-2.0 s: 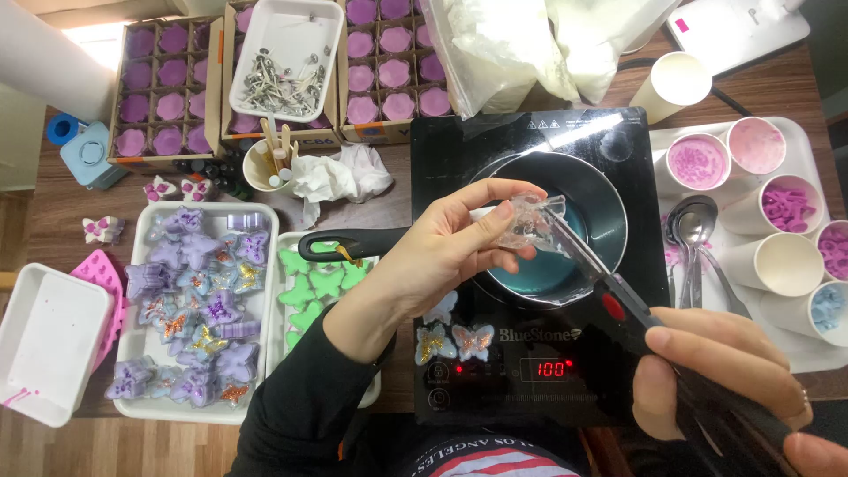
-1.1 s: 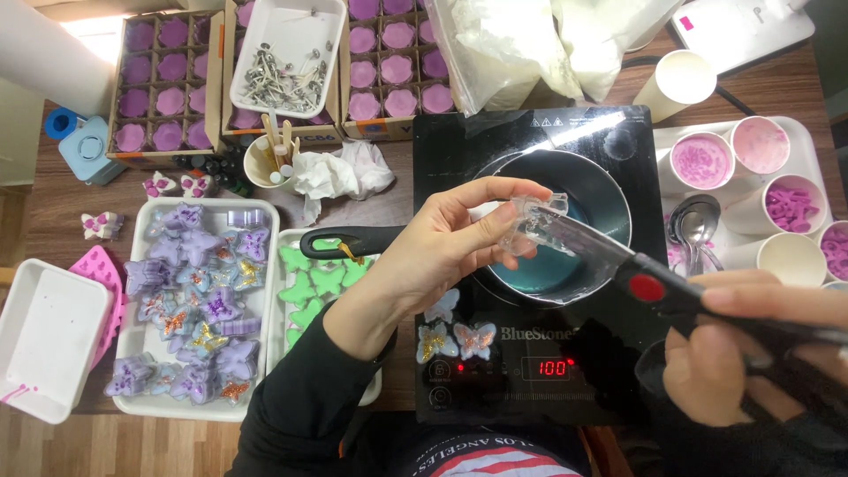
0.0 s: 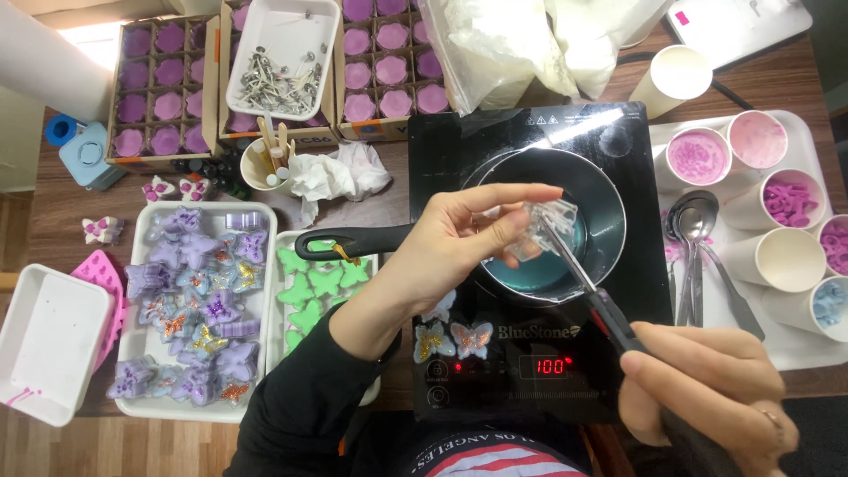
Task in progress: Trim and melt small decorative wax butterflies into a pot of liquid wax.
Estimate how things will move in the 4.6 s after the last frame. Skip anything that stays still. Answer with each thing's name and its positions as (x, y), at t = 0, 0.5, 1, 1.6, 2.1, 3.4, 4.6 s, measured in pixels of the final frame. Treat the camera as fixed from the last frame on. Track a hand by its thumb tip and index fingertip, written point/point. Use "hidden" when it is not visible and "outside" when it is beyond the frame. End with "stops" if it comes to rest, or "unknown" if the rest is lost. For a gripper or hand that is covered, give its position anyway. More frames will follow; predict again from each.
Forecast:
black-handled scissors with red pivot: (607, 318) (619, 311) (622, 307) (619, 304) (639, 296) (614, 280) (698, 311)
left hand: (524, 218)/(553, 196) (518, 208)/(542, 181) (525, 218)/(551, 195) (533, 223)/(558, 201) (540, 235)/(559, 211) (522, 256)/(560, 186) (549, 266)/(548, 208)
right hand: (607, 362)/(667, 381) (640, 361)/(671, 351) (642, 359)/(671, 340) (645, 349)/(669, 327) (687, 326)/(712, 302) (666, 308)/(661, 275) (806, 364)/(786, 381)

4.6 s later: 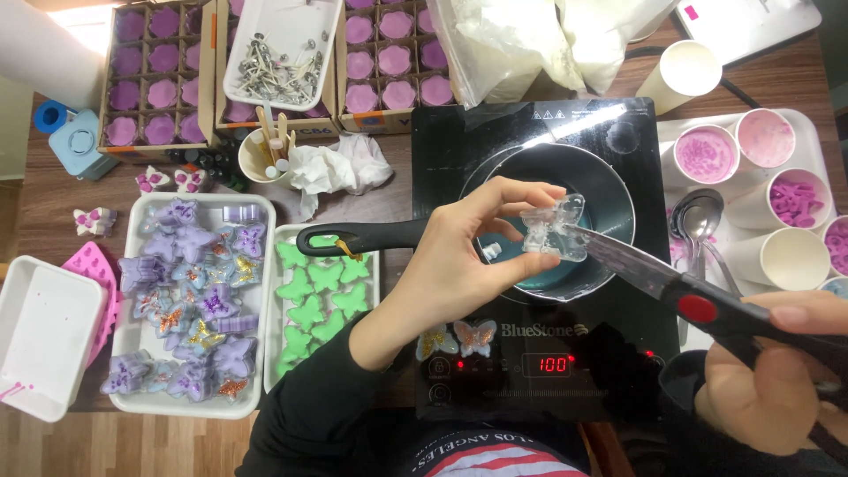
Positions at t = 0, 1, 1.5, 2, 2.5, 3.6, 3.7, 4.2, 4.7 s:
black-handled scissors with red pivot: (697, 309) (643, 314) (657, 309) (656, 307) (644, 305) (646, 308) (646, 300) (645, 277) (638, 274)
clear plastic butterfly mold: (555, 228) (561, 234) (560, 237) (559, 240) (558, 238) (573, 209) (578, 208) (551, 205) (555, 230)
left hand: (556, 264)/(556, 204) (542, 263)/(547, 213) (545, 262)/(553, 211) (544, 265)/(548, 214) (541, 261)/(561, 212) (532, 225)/(563, 205) (532, 225)/(565, 203) (524, 221)/(550, 199) (531, 242)/(570, 211)
right hand: (803, 362)/(783, 379) (682, 366)/(697, 335) (692, 366)/(714, 329) (687, 367)/(708, 332) (683, 348)/(704, 327) (694, 371)/(693, 331) (706, 362)/(702, 331) (700, 304)/(713, 295) (692, 288)/(710, 270)

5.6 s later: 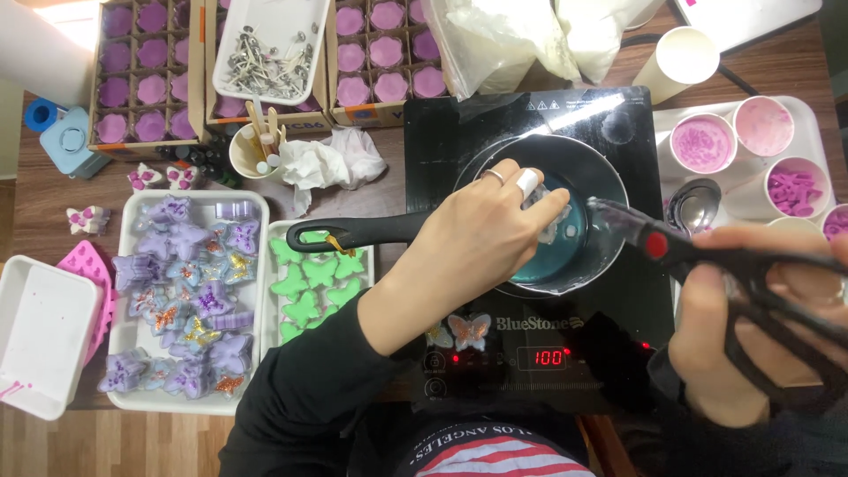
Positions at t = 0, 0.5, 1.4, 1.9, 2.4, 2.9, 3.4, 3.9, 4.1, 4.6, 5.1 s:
black-handled scissors with red pivot: (656, 245) (664, 248) (639, 270) (714, 265) (708, 288) (686, 311) (668, 302) (666, 318) (640, 316) (635, 314) (649, 307)
clear plastic butterfly mold: (547, 215) (548, 215) (543, 217) (550, 221) (565, 229) (569, 249) (566, 244) (558, 247) (562, 246) (560, 239) (563, 251)
left hand: (528, 228)/(558, 190) (530, 233)/(558, 191) (523, 232)/(547, 192) (550, 244)/(570, 195) (555, 261)/(554, 203) (546, 276)/(550, 223) (535, 262)/(543, 222) (532, 266)/(566, 209) (528, 263)/(562, 213) (536, 260)/(560, 205) (538, 261)/(571, 216)
right hand: (699, 280)/(707, 265) (712, 287)/(721, 275) (708, 289)/(701, 271) (799, 302)/(778, 278) (781, 344)/(827, 336) (712, 334)/(728, 322) (713, 315)/(741, 295) (729, 342)/(732, 316) (702, 347)/(699, 316) (688, 343)/(695, 320) (716, 318)/(716, 291)

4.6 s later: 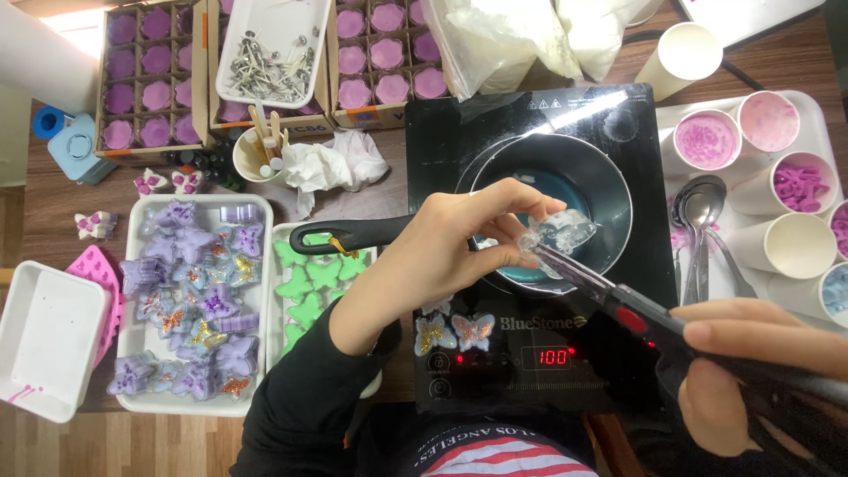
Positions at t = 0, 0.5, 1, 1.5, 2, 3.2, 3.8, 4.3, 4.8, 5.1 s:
black-handled scissors with red pivot: (635, 315) (647, 308) (659, 308) (656, 302) (641, 308) (694, 255) (638, 242) (596, 240) (590, 244) (601, 247)
clear plastic butterfly mold: (556, 241) (559, 253) (555, 237) (553, 224) (554, 218) (531, 223) (547, 222) (554, 222) stops
left hand: (533, 262)/(556, 208) (535, 263)/(566, 218) (530, 257)/(561, 205) (533, 242)/(535, 214) (536, 244)/(523, 216) (530, 243)/(544, 195) (528, 239)/(559, 180) (538, 241)/(531, 206) stops
right hand: (687, 344)/(695, 320) (715, 319)/(715, 292) (724, 330)/(725, 322) (731, 317)/(721, 309) (686, 369)/(697, 328) (780, 280)/(762, 258) (692, 240)/(744, 180) (629, 249)/(712, 192) (620, 264)/(689, 216) (642, 269)/(737, 215)

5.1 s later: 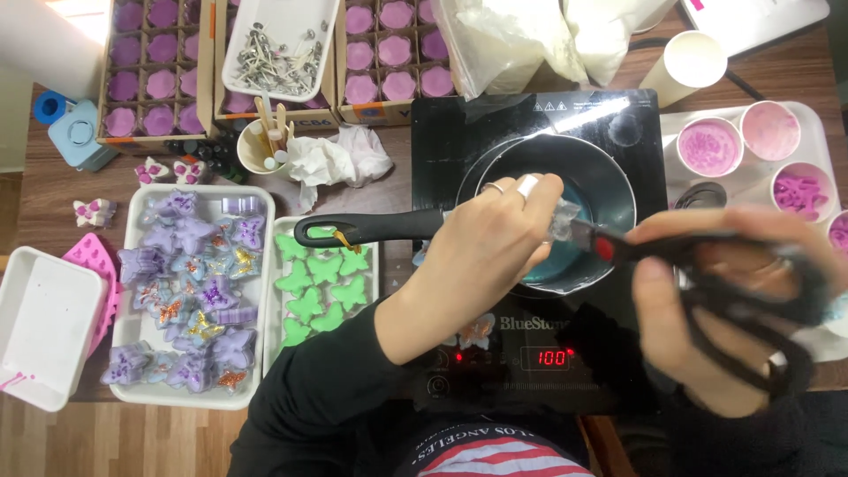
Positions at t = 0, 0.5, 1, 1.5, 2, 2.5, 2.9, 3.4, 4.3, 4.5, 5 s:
black-handled scissors with red pivot: (606, 248) (615, 244) (672, 264) (683, 294) (602, 318) (557, 327) (574, 315) (572, 323) (573, 312) (552, 318) (492, 346)
clear plastic butterfly mold: (563, 220) (559, 221) (527, 227) (509, 253) (444, 292) (396, 297) (430, 266) (431, 266) (408, 270) stops
left hand: (543, 243)/(540, 202) (531, 229)/(548, 199) (549, 257)/(519, 198) (531, 286)/(515, 209) (470, 321)/(440, 255) (416, 308)/(380, 273) (429, 280)/(418, 238) (421, 280)/(418, 237) (473, 352)/(434, 301) (476, 358)/(454, 311) (480, 356)/(487, 317)
right hand: (645, 271)/(742, 219) (655, 254)/(745, 199) (730, 288)/(739, 271) (769, 344)/(760, 329) (642, 313)/(675, 320) (582, 310)/(615, 324) (621, 317)/(624, 314) (595, 316)/(633, 317) (643, 319)/(705, 277) (612, 333)/(703, 301) (579, 431)/(592, 315)

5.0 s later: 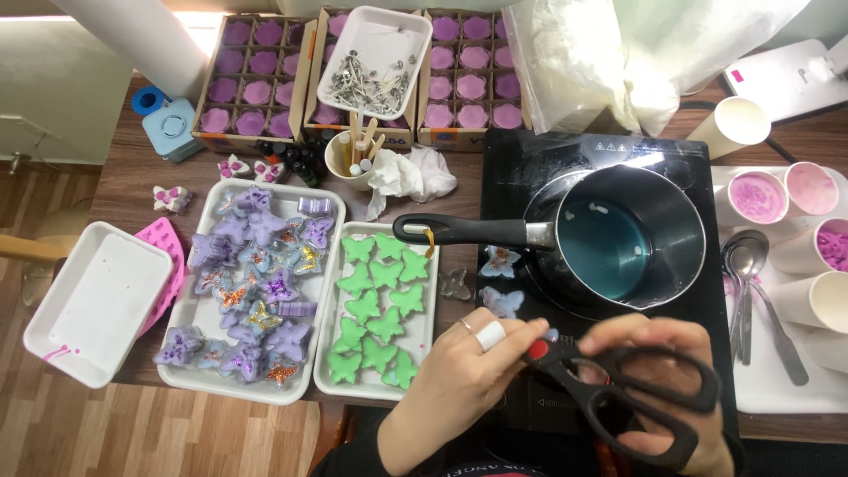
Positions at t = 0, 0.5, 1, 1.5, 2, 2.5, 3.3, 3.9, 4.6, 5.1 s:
black-handled scissors with red pivot: (543, 351) (572, 394) (611, 311) (626, 334) (678, 375) (695, 336) (657, 340) (674, 309) (659, 308) (635, 315)
blue wax butterfly with gold decoration: (501, 335) (501, 335) (501, 335) (504, 340) (581, 287) (611, 219) (619, 229) stops
left hand: (528, 362)/(542, 323) (557, 408)/(577, 388) (511, 361)/(492, 308) (502, 360)/(487, 322) (554, 325)/(547, 275) (577, 261)/(581, 205) (588, 269)/(601, 216) (585, 259)/(604, 211) (576, 263)/(617, 196) (577, 262)/(616, 195)
right hand: (627, 433)/(640, 329) outside/(673, 474) (771, 399)/(719, 353) (794, 388)/(754, 375) (771, 407)/(783, 409) (771, 388)/(768, 396) (761, 403)/(795, 393) (845, 404)/(840, 346) (815, 408)/(809, 352) (787, 423)/(761, 381)

